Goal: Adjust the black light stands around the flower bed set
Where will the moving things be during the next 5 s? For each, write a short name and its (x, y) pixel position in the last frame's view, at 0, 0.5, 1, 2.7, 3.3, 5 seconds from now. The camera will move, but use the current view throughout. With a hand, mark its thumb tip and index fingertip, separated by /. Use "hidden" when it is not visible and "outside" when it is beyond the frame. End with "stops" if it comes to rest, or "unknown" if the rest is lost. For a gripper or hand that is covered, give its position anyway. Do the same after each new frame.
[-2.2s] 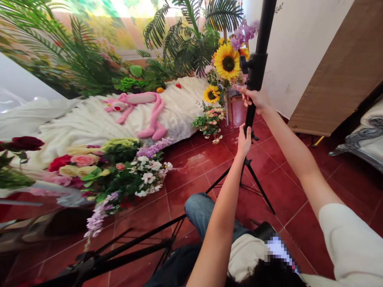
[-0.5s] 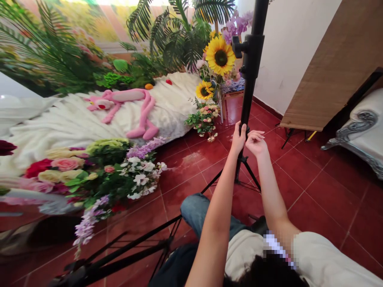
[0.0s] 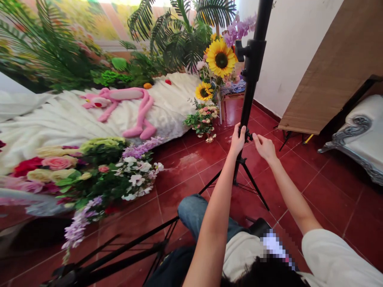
black light stand with studio lamp: (247, 108) (247, 109) (246, 114) (204, 207) stops
left hand: (244, 126)/(244, 124) (244, 125)/(244, 123) (209, 178)/(211, 176) outside outside outside

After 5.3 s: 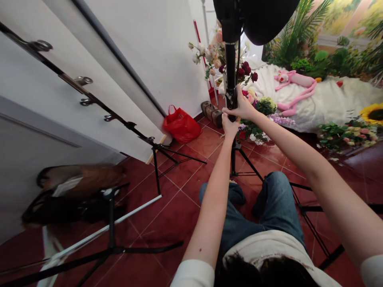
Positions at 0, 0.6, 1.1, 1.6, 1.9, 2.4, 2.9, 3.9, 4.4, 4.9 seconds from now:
black light stand with studio lamp: (371, 210) (371, 210) (371, 210) (371, 210) (371, 210) (371, 210) (371, 210) (371, 210) (371, 210) outside
black light stand with round reflector lamp: (231, 102) (231, 100) (231, 101) (231, 100) (231, 101) (230, 100) (230, 102) (236, 102) (285, 155) (285, 155)
left hand: (240, 113)/(231, 109) (241, 112)/(231, 112) (241, 113)/(230, 112) (241, 113)/(229, 111) (241, 112)/(229, 111) (240, 112)/(229, 110) (240, 112)/(229, 110) (241, 112)/(233, 113) (307, 144)/(303, 140) outside
right hand: (222, 112)/(226, 88) (241, 114)/(237, 114) (238, 111)/(238, 118) unknown

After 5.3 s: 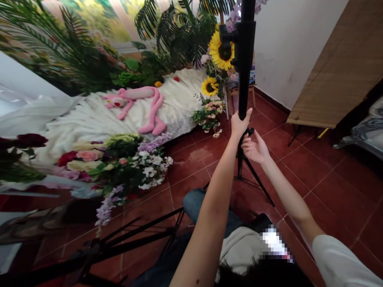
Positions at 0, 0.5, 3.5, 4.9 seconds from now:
black light stand with studio lamp: (243, 102) (244, 101) (243, 111) (242, 108)
right hand: (252, 128)/(247, 136) (249, 125)/(255, 132) (246, 134)/(252, 135) (247, 133)/(253, 138)

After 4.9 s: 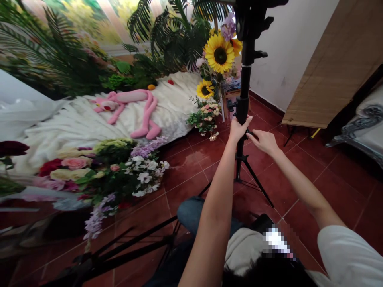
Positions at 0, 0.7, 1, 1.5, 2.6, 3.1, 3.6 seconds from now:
black light stand with studio lamp: (242, 110) (242, 110) (242, 110) (241, 110) (217, 180) stops
black light stand with round reflector lamp: (84, 265) (84, 265) (84, 265) (84, 265) outside outside outside
left hand: (253, 117)/(249, 119) (250, 122)/(246, 119) (219, 162)/(219, 161) (85, 262)/(97, 254) outside outside outside
right hand: (247, 134)/(252, 139) (249, 126)/(251, 144) (249, 125)/(249, 143) (251, 122)/(245, 136) unknown

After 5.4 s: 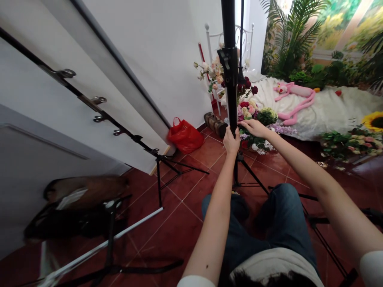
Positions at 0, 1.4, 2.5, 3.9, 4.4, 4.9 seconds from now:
black light stand with studio lamp: (371, 217) (371, 217) (371, 217) (371, 217) outside outside
black light stand with round reflector lamp: (232, 112) (232, 111) (232, 112) (270, 162) stops
left hand: (237, 128)/(232, 126) (237, 128)/(232, 126) (238, 128)/(232, 127) (321, 154)/(314, 145) outside outside

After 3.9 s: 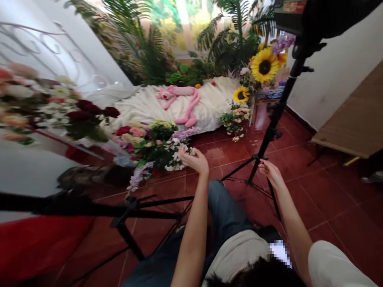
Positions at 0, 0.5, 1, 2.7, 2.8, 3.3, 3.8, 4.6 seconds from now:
left hand: (193, 151)/(184, 147) (277, 124)/(273, 122) stops
right hand: (263, 161)/(261, 161) (285, 146)/(281, 148) (281, 131)/(280, 135) (272, 123)/(280, 112) (268, 121)/(273, 114) (269, 131)/(278, 125) (273, 130)/(279, 125) (277, 78)/(273, 92)

